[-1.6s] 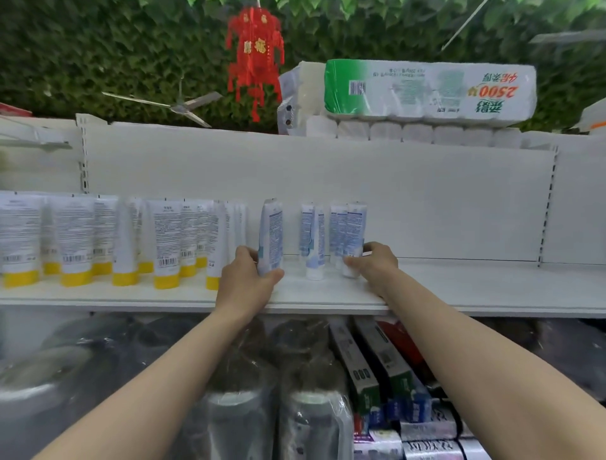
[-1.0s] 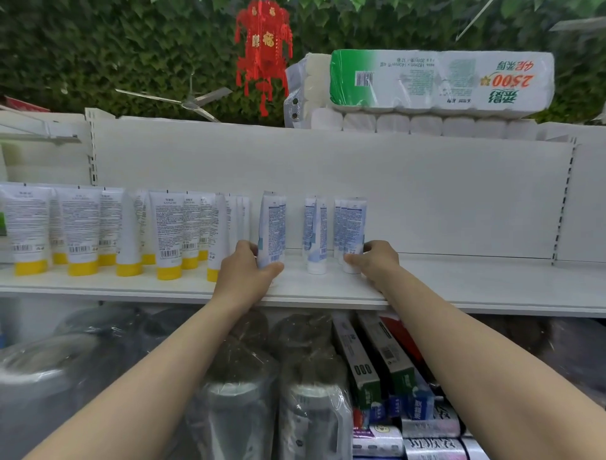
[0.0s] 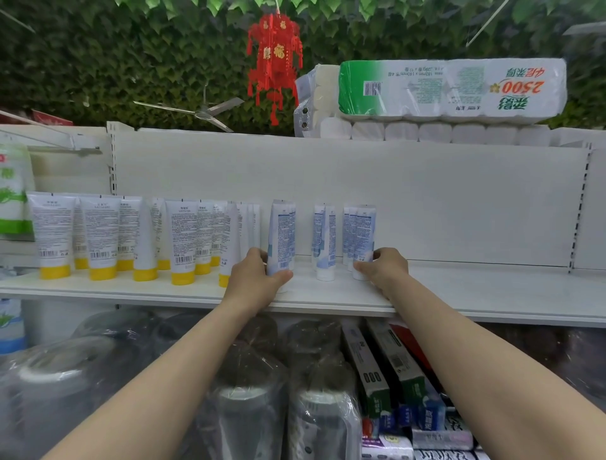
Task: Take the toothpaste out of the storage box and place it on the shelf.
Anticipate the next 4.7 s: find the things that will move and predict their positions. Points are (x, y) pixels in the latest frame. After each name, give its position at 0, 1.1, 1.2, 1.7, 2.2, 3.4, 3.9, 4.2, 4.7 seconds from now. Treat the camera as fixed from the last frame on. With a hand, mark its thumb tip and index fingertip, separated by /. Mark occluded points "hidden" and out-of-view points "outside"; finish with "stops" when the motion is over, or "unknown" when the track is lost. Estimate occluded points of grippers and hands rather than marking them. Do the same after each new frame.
left hand: (291, 267)/(270, 257) (291, 267)/(268, 255) (291, 268)/(267, 252) (306, 283)/(270, 253) outside outside outside outside outside
right hand: (353, 261)/(366, 261) (353, 261)/(370, 258) (353, 260)/(378, 252) (449, 288)/(471, 264) outside outside outside outside outside

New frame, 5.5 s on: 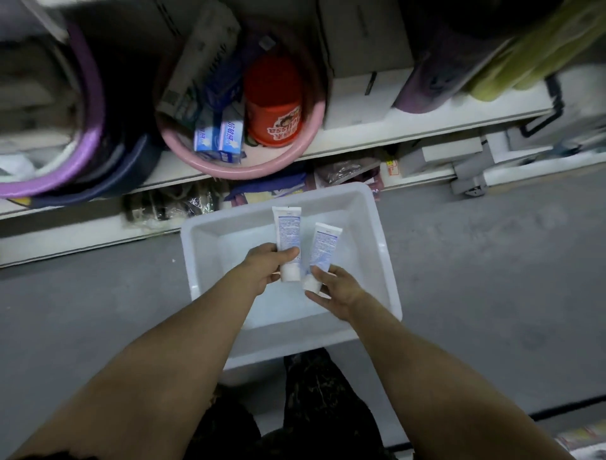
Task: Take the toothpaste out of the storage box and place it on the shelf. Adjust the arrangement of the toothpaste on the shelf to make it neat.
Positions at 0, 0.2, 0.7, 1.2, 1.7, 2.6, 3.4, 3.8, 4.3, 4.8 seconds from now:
white and blue toothpaste tube: (288, 242) (231, 234) outside hidden hidden hidden hidden hidden hidden hidden
white and blue toothpaste tube: (322, 255) (293, 240) outside hidden hidden hidden hidden hidden hidden hidden
left hand: (298, 250)/(292, 250) (250, 242)/(241, 240) outside unknown
right hand: (309, 269)/(312, 269) (274, 263)/(278, 262) outside unknown

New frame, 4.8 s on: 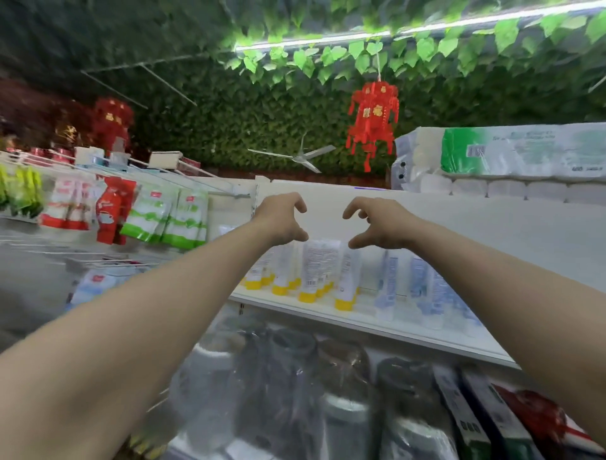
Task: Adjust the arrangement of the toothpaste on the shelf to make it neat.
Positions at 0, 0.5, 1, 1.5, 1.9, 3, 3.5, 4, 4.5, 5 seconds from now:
left hand: (307, 236)/(303, 210) (239, 225)/(240, 198) (223, 206)/(224, 188) (238, 210)/(240, 195) (254, 212)/(253, 210) (268, 213)/(264, 231) (265, 214)/(264, 229) (262, 231)/(264, 232) stops
right hand: (348, 248)/(346, 217) (276, 232)/(277, 203) (261, 209)/(261, 188) (265, 209)/(268, 194) (275, 218)/(279, 212) (271, 213)/(278, 234) (273, 215)/(280, 226) (277, 229)/(277, 228) (279, 235)/(280, 232) (278, 234)/(286, 229)

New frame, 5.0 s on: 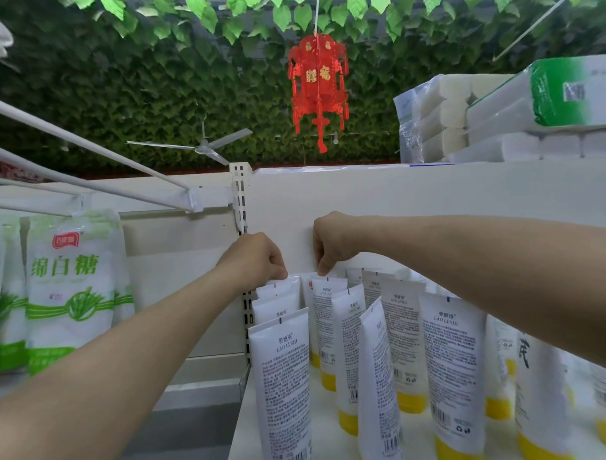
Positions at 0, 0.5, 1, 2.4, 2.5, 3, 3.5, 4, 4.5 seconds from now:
white tube with yellow cap: (276, 289) (276, 289) (276, 289) hidden hidden (292, 288) (292, 287) (289, 285) hidden
white tube with yellow cap: (326, 330) (326, 330) (326, 330) (326, 330) (326, 330) (328, 331) (327, 331) (326, 328) (325, 345)
white tube with yellow cap: (293, 284) (292, 283) (293, 283) (306, 290) (306, 290) hidden hidden hidden hidden
white tube with yellow cap: (309, 315) (309, 312) (308, 311) (319, 322) (319, 322) (319, 322) (319, 322) hidden hidden
left hand: (284, 274)/(283, 275) (282, 273)/(282, 275) (281, 272)/(280, 275) (298, 264)/(291, 283) (294, 279)/(294, 282) (285, 280)/(281, 280) (284, 281)/(281, 281) (293, 275)/(288, 273) (318, 264)/(305, 267)
right hand: (318, 276)/(322, 260) (316, 273)/(320, 253) (316, 274)/(321, 255) (334, 268)/(330, 278) (343, 279)/(330, 281) (328, 280)/(326, 274) (325, 285)/(326, 277) (324, 273)/(323, 267) (313, 255)/(334, 254)

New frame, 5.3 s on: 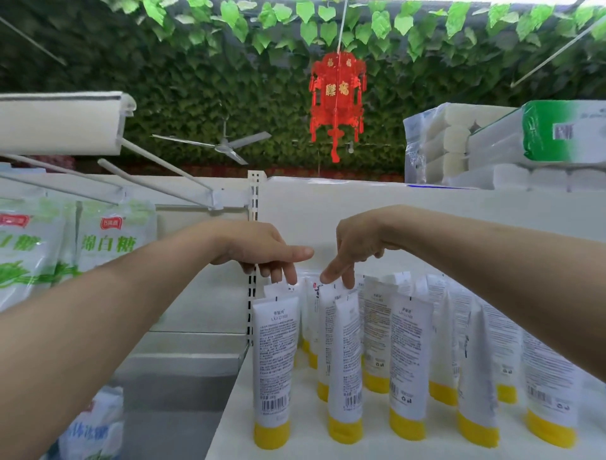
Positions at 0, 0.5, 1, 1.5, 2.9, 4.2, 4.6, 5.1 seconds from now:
white tube with yellow cap: (275, 372) (275, 372) (275, 372) (275, 372) (275, 372) (275, 372) (275, 372) (289, 370)
white tube with yellow cap: (279, 290) (292, 322) (299, 328) (300, 330) (301, 327) (298, 336) (298, 336) hidden
left hand: (315, 249)/(293, 282) (285, 285)/(287, 283) (289, 283)/(279, 280) (289, 284)/(279, 282) (289, 285)/(280, 282) (313, 265)/(309, 278) (317, 274)/(299, 304) (290, 305)/(289, 297)
right hand: (316, 279)/(344, 287) (317, 286)/(333, 286) (324, 286)/(328, 274) (318, 286)/(322, 277) (317, 286)/(320, 276) (309, 265)/(339, 268) (320, 292)/(356, 296) (333, 304)/(342, 290)

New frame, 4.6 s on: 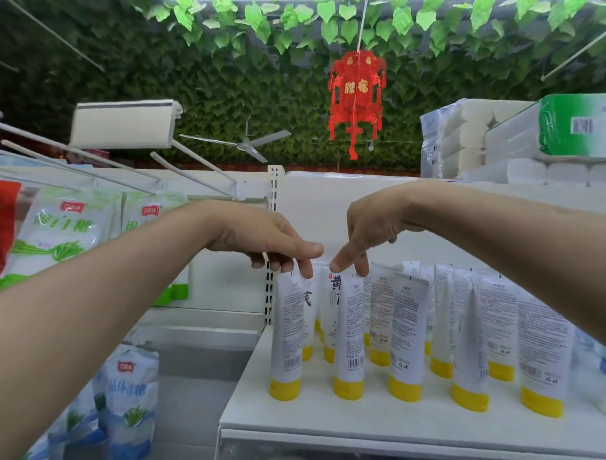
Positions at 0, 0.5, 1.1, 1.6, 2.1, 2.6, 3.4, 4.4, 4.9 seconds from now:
white tube with yellow cap: (288, 333) (300, 336) (302, 329) (303, 329) (305, 330) (307, 333) (304, 333) stops
left hand: (324, 251)/(309, 280) (301, 280)/(301, 274) (304, 273)/(295, 270) (305, 272)/(297, 269) (308, 274)/(298, 270) (312, 277)/(301, 272) (306, 274)/(298, 271) (303, 278)/(291, 276) (303, 276)/(295, 272)
right hand: (328, 269)/(360, 274) (339, 281)/(349, 271) (344, 280)/(349, 272) (344, 281)/(349, 273) (346, 282)/(351, 273) (351, 283)/(355, 274) (347, 282)/(350, 274) (348, 283)/(350, 275) (344, 280)/(347, 272)

